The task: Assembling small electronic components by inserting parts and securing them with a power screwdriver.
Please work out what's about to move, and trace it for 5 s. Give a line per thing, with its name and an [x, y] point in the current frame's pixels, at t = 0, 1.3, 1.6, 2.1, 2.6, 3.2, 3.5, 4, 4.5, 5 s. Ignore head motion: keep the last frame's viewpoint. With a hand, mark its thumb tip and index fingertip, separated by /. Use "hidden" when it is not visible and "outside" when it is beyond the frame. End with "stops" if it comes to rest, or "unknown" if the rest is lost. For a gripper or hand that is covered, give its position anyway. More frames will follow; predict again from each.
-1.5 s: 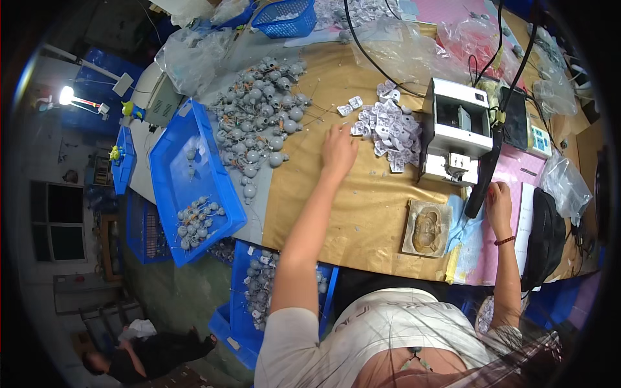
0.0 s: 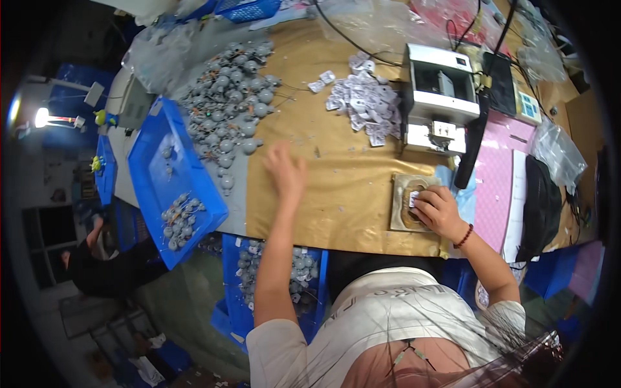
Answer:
black power screwdriver: [474, 141] [474, 141] [474, 141] [474, 141] [474, 141] [474, 141] [474, 141] [474, 141] [474, 141] [533, 156]
wired pair of grey balls: hidden [395, 222] [396, 222] [398, 218] [423, 202] [439, 195] [439, 191] [418, 196] stops
left hand: [300, 160]/[287, 143] [402, 230]/[403, 212] [402, 228]/[403, 211] [399, 223]/[404, 206] [399, 222]/[412, 202] [399, 217]/[413, 202] [400, 217]/[413, 203] [401, 217]/[411, 205] [413, 206]/[417, 189] [412, 205]/[417, 192]
right hand: [417, 209]/[418, 204] [426, 213]/[421, 203] [422, 212]/[414, 202] [423, 218]/[414, 204] [459, 197]/[454, 182] [439, 196]/[441, 189] [440, 187]/[439, 181] [417, 203]/[424, 184] [431, 188]/[448, 163] [484, 139]/[510, 113]

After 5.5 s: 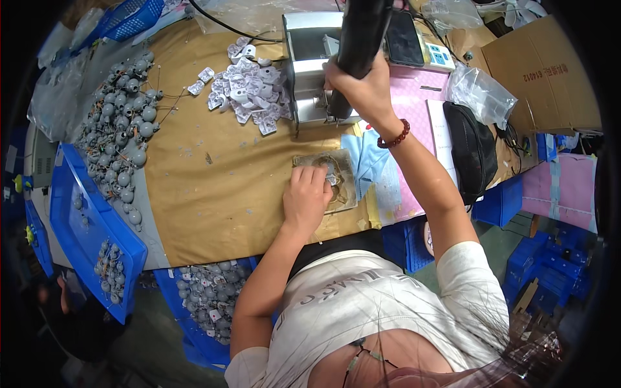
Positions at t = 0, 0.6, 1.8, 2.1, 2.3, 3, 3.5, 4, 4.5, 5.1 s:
black power screwdriver: [359, 47] [387, 138] [390, 130] [389, 98] [377, 95] stops
wired pair of grey balls: [331, 178] hidden [328, 172] [333, 175] [332, 178] [244, 274] hidden hidden hidden hidden
white plastic shell: hidden hidden hidden hidden hidden hidden hidden [330, 189] [326, 178] [324, 177]
left hand: [326, 186]/[325, 170] [326, 186]/[326, 170] [324, 185]/[321, 166] [328, 189]/[326, 172] [326, 189]/[327, 173] [247, 277]/[245, 262] [274, 129]/[262, 124] [328, 200]/[330, 188] [176, 196]/[160, 185] [203, 203]/[188, 182]
right hand: [321, 72]/[337, 45] [331, 164]/[350, 103] [341, 156]/[353, 117] [385, 122]/[399, 101] [346, 165]/[343, 153] [382, 139]/[375, 135] [382, 127]/[384, 122] [359, 159]/[362, 155] [334, 189]/[331, 183] [335, 186]/[328, 168]

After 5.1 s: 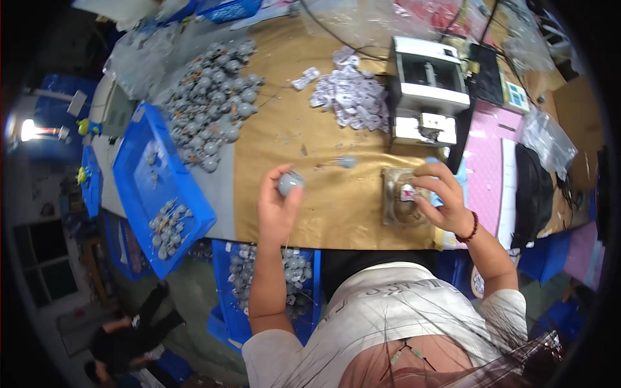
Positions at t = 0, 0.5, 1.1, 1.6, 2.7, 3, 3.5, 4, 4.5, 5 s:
wired pair of grey balls: [290, 183] [380, 210] [392, 213] [392, 210] [389, 185] [389, 189] [417, 194] [436, 188] [417, 194] [410, 187]
left hand: [298, 188]/[286, 167] [385, 225]/[385, 198] [394, 222]/[395, 204] [393, 219]/[396, 198] [393, 190]/[392, 171] [392, 194]/[392, 177] [394, 212]/[403, 196] stops
right hand: [417, 199]/[415, 182] [418, 209]/[402, 199] [413, 209]/[407, 197] [417, 212]/[412, 203] [418, 205]/[409, 196] [414, 210]/[408, 197] [439, 196]/[433, 179] [438, 192]/[441, 178] [421, 197]/[417, 187] [408, 197]/[414, 178]

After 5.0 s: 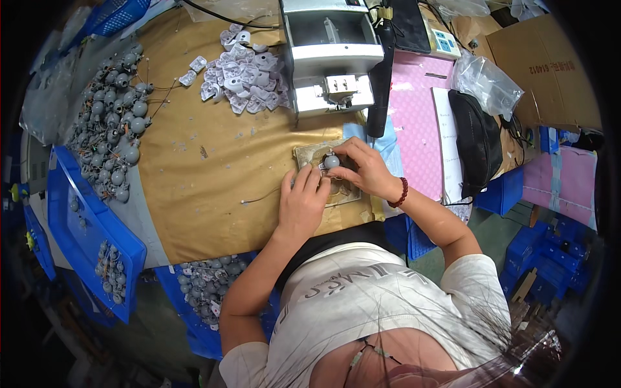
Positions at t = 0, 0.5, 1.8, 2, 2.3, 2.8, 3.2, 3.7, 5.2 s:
black power screwdriver: [380, 81] [380, 81] [362, 43] [379, 93] [380, 120] [387, 172] [379, 137] [383, 82] [383, 82]
left hand: [321, 194]/[324, 180] [323, 188]/[325, 170] [327, 177]/[324, 159] [328, 176]/[326, 158] [327, 176]/[325, 160] [331, 179]/[329, 157] [327, 177]/[324, 158] [326, 180]/[323, 165] [268, 134]/[260, 118]
right hand: [332, 174]/[334, 152] [330, 169]/[332, 137] [323, 73]/[335, 55] [332, 133]/[339, 89] [331, 152]/[336, 103] [330, 184]/[333, 156] [335, 160]/[341, 128] [365, 136]/[367, 118] [383, 112]/[384, 105]

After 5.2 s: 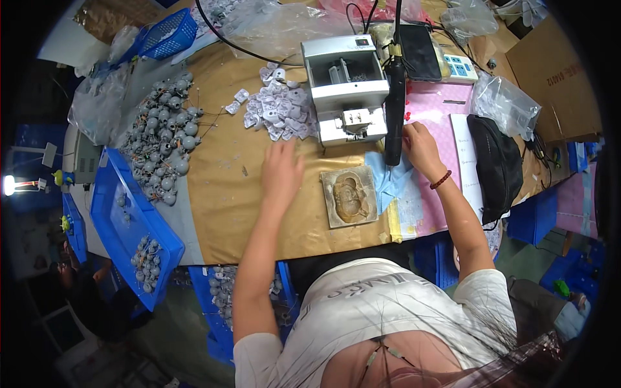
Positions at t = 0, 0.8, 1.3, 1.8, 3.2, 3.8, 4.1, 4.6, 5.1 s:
wired pair of grey balls: hidden hidden hidden [270, 199] [346, 225] [344, 201] [364, 193] [382, 182] [354, 183]
left hand: [299, 159]/[293, 145] [351, 202]/[350, 181] [193, 169]/[181, 160] [270, 204]/[272, 187] [350, 229]/[350, 220] [341, 221]/[345, 196] [341, 216]/[347, 197] stops
right hand: [404, 140]/[404, 133] [367, 193]/[365, 186] [357, 202]/[353, 194] [345, 190]/[339, 181] [361, 206]/[350, 195] [365, 209]/[353, 200] [389, 187]/[380, 172] [379, 184]/[378, 176] [351, 191]/[359, 179]

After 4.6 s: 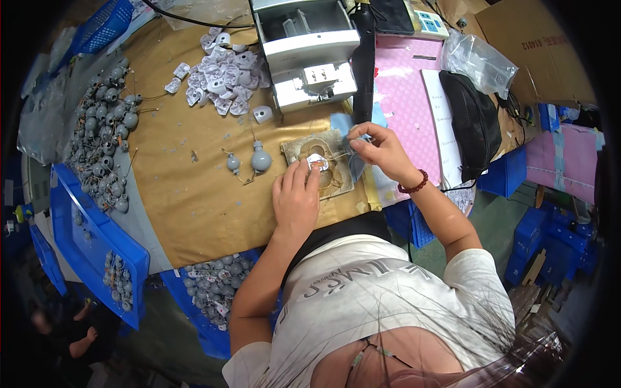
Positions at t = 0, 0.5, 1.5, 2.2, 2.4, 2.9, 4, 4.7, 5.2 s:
black power screwdriver: [363, 68] [363, 68] [364, 66] [346, 23] [334, 32] [362, 104] [384, 72] [365, 72] [365, 72]
wired pair of grey balls: [353, 147] [321, 151] [321, 155] [322, 157] [320, 159] hidden [318, 154] stops
left hand: [308, 189]/[316, 168] [309, 187]/[315, 168] [318, 171]/[316, 150] [316, 169]/[315, 152] [319, 170]/[315, 152] [318, 170]/[314, 153] [316, 169]/[309, 147] [315, 173]/[311, 158] [315, 172]/[310, 156]
right hand: [351, 149]/[348, 141] [320, 161]/[326, 147] [357, 73]/[371, 50] [287, 43]/[303, 36] [292, 53]/[302, 26] [311, 146]/[317, 87] [352, 86]/[360, 73] [316, 141]/[316, 138] [315, 125]/[314, 123]

